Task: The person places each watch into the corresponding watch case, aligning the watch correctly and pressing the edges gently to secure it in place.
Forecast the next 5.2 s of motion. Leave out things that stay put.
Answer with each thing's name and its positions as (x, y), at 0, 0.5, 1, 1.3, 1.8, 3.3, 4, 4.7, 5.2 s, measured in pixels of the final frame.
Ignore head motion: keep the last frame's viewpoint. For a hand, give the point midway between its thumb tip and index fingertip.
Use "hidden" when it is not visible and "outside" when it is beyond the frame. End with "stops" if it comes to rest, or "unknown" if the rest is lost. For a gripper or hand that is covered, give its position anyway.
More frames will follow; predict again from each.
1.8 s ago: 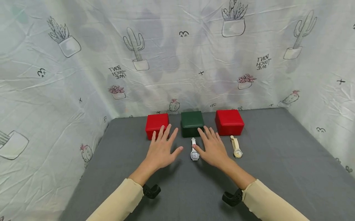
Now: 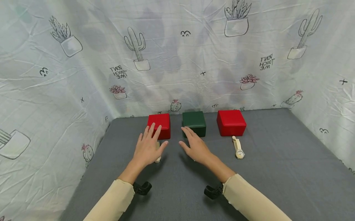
left hand: (161, 135) (158, 134) (156, 133) (155, 131) (153, 129) (154, 129) (153, 127) (149, 119) (147, 112)
right hand: (179, 136) (174, 135) (170, 135) (168, 135) (167, 131) (161, 124) stops

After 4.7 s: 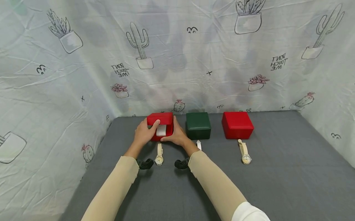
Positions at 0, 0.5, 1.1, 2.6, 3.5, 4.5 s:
white watch cushion: (161, 130) (161, 130) (161, 130) (162, 130) (162, 122) (151, 132)
left hand: (152, 120) (150, 112) (153, 124) (160, 130) (160, 123) (149, 131)
right hand: (165, 126) (164, 126) (164, 127) (164, 133) (164, 133) (162, 136)

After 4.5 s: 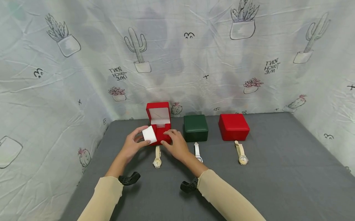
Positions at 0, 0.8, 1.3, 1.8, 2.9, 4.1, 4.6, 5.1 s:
white watch cushion: (149, 135) (143, 151) (145, 153) (145, 154) (149, 152) (167, 141) (167, 143) (166, 143)
gold watch with cream strap: (158, 160) (158, 160) (157, 161) (158, 161) (161, 158) (176, 146) (175, 144) (170, 143)
left hand: (147, 134) (139, 150) (140, 153) (141, 153) (145, 151) (166, 141) (168, 143) (166, 145)
right hand: (160, 139) (152, 159) (151, 159) (151, 159) (156, 150) (178, 135) (177, 137) (169, 138)

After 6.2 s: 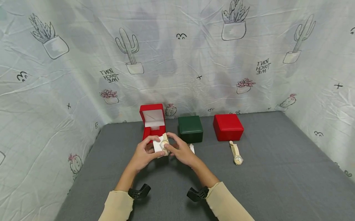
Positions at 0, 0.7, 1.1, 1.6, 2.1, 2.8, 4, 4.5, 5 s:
white watch cushion: (160, 145) (161, 148) (160, 147) (161, 145) (161, 146) (160, 143) (165, 145) (164, 144) (156, 137)
gold watch with cream strap: (165, 144) (164, 146) (162, 146) (165, 143) (165, 145) (162, 142) (165, 145) (164, 144) (156, 136)
left hand: (160, 147) (159, 149) (158, 149) (157, 143) (157, 145) (156, 141) (161, 143) (160, 145) (152, 138)

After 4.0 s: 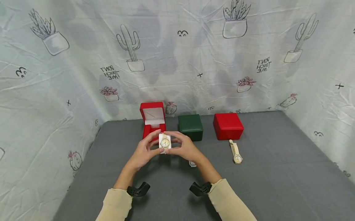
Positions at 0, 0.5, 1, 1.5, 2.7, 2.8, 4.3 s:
white watch cushion: (165, 142) (164, 142) (156, 135) stops
gold watch with cream strap: (165, 143) (164, 142) (156, 134) stops
left hand: (161, 141) (160, 143) (152, 135) (150, 131) (150, 133) (150, 132) (142, 109)
right hand: (163, 142) (162, 141) (161, 137) (161, 136) stops

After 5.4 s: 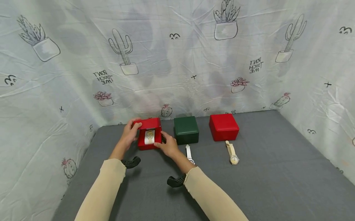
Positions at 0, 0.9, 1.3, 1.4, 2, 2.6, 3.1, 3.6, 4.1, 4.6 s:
left hand: (137, 121) (139, 134) (139, 134) (139, 134) (155, 130) (174, 129) (179, 129) (176, 128) (176, 125) (175, 116)
right hand: (155, 138) (155, 135) (154, 135) (155, 134) (173, 129) (194, 124) (192, 126) (191, 130) stops

